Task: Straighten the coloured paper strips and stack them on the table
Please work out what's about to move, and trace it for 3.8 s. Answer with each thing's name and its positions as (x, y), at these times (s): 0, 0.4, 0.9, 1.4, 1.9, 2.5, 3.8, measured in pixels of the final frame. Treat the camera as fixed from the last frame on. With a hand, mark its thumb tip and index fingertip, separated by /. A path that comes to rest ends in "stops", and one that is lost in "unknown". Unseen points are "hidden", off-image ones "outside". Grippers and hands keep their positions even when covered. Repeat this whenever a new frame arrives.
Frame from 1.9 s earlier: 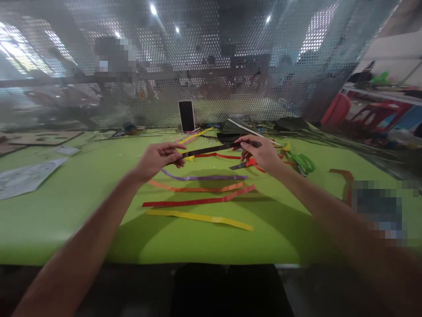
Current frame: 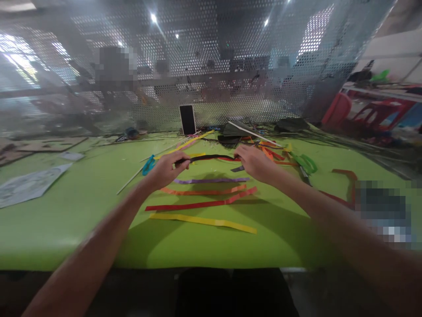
black paper strip: (211, 157) (212, 154) (211, 153) (211, 153) (213, 157) (220, 164) (219, 156)
left hand: (190, 162)/(190, 166) (190, 162)/(192, 166) (190, 163)/(190, 165) (190, 162)/(190, 165) (192, 166)/(193, 167) (202, 178)/(206, 179) (208, 175)/(206, 175)
right hand: (243, 157)/(233, 158) (234, 159)/(230, 160) (234, 157)/(229, 160) (234, 157)/(233, 161) (238, 155)/(237, 160) (243, 152)/(239, 156) (245, 151)/(242, 154)

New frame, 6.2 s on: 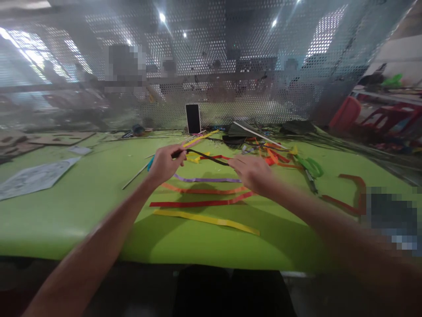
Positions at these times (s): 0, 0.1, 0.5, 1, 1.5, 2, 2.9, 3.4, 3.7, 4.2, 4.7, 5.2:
black paper strip: (208, 158) (205, 160) (200, 176) (214, 158) (213, 151) (218, 155) (217, 156) (218, 156) (219, 153) (217, 157) (219, 157) (221, 150)
left hand: (185, 153)/(187, 156) (185, 152)/(187, 155) (193, 158)/(195, 161) (192, 156)/(195, 154) (193, 156)/(194, 158) (196, 160)/(197, 160) (189, 156)/(188, 158) (190, 156)/(187, 160) (188, 153)/(185, 158) (183, 160)/(184, 162) (184, 166)/(183, 169) (183, 159)/(182, 163)
right hand: (238, 167)/(229, 168) (234, 172)/(224, 173) (211, 207)/(211, 209) (223, 183)/(222, 185) (240, 160)/(240, 164) (244, 156)/(243, 160) (246, 156)/(244, 158) (249, 153)/(251, 158) (249, 150)/(252, 158) (252, 155)/(248, 159) (253, 152)/(254, 151) (259, 144)/(262, 143)

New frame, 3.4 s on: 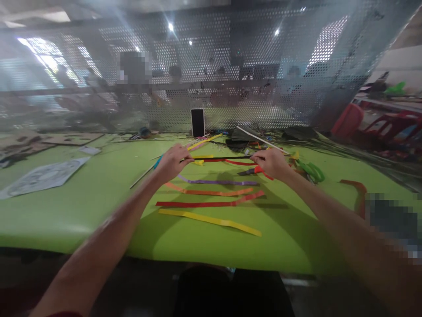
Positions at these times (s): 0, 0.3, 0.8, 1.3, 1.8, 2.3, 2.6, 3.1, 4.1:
black paper strip: (221, 158) (222, 156) (220, 159) (221, 159) (224, 153) (238, 148) (242, 149) (237, 152) (233, 143)
left hand: (194, 158)/(191, 162) (192, 156)/(189, 160) (187, 162)/(188, 164) (188, 168)/(187, 170) (187, 161)/(186, 164) (239, 151)/(243, 135) (236, 146)/(244, 144) (239, 147)/(246, 139) (241, 160)/(238, 165)
right hand: (251, 156)/(253, 162) (251, 154)/(254, 161) (254, 158)/(250, 162) (255, 155)/(255, 154) (261, 148)/(264, 147) (251, 148)/(251, 147) (246, 153)/(246, 153) (246, 162)/(246, 165) (245, 163)/(242, 167)

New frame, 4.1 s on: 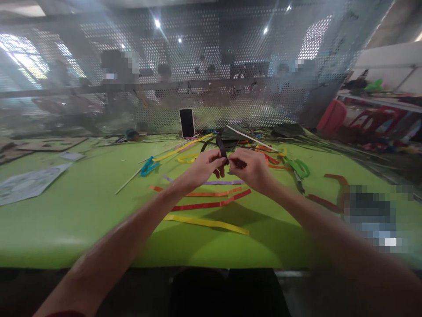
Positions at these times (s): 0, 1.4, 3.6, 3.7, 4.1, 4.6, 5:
black paper strip: (220, 144) (221, 152) (191, 131) (198, 136) (198, 141) (207, 145) (199, 152)
left hand: (229, 160)/(225, 165) (230, 172)/(229, 177) (180, 148)/(183, 155) (183, 146)/(185, 152) (193, 148)/(193, 153) (207, 160)/(202, 166) (192, 150)/(194, 152)
right hand: (233, 162)/(230, 167) (232, 150)/(245, 165) unknown

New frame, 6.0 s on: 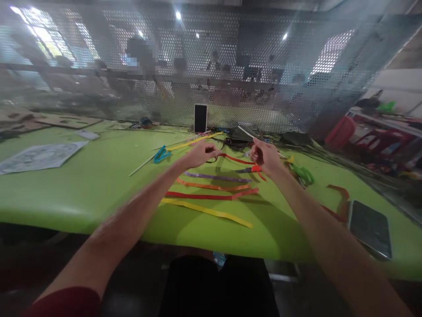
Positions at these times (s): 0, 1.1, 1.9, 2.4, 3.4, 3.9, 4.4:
left hand: (222, 152)/(214, 158) (224, 153)/(220, 157) (209, 140)/(203, 143) (209, 144)/(204, 148) (210, 152)/(208, 155) (211, 152)/(210, 157) (216, 165)/(210, 163)
right hand: (253, 137)/(257, 152) (232, 157)/(235, 161) (252, 153)/(255, 154) (272, 137)/(274, 134) (340, 170)/(341, 168) unknown

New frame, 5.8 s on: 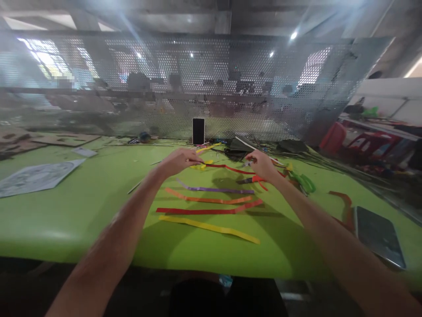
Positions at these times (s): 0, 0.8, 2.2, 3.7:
black paper strip: (223, 165) (222, 177) (220, 184) (220, 184)
long red paper strip: (212, 212) (212, 212) (212, 212) (230, 211)
left hand: (200, 163)/(204, 164) (188, 173)/(192, 171) (184, 161)/(182, 161) (225, 215)/(229, 212)
right hand: (252, 166)/(246, 161) (258, 174)/(250, 172) (245, 187)/(243, 188) (243, 210)/(237, 212)

